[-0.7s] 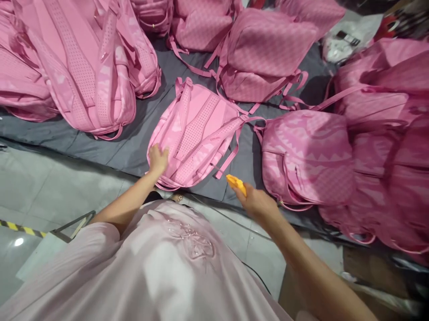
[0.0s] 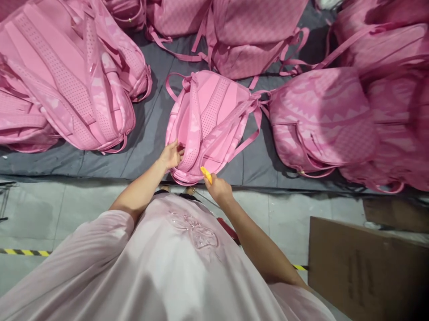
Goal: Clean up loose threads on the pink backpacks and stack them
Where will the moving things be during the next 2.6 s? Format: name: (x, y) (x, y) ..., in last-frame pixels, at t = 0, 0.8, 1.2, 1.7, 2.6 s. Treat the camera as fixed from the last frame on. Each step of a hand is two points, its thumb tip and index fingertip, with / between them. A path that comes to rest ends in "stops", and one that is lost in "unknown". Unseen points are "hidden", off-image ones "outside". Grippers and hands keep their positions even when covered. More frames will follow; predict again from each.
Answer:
orange air blow gun with hose: (240, 169) (223, 169) (227, 182) (209, 200) (219, 198)
left hand: (178, 139)/(184, 145) (172, 132)/(190, 137) (173, 131)/(193, 136) (188, 147)/(186, 140) unknown

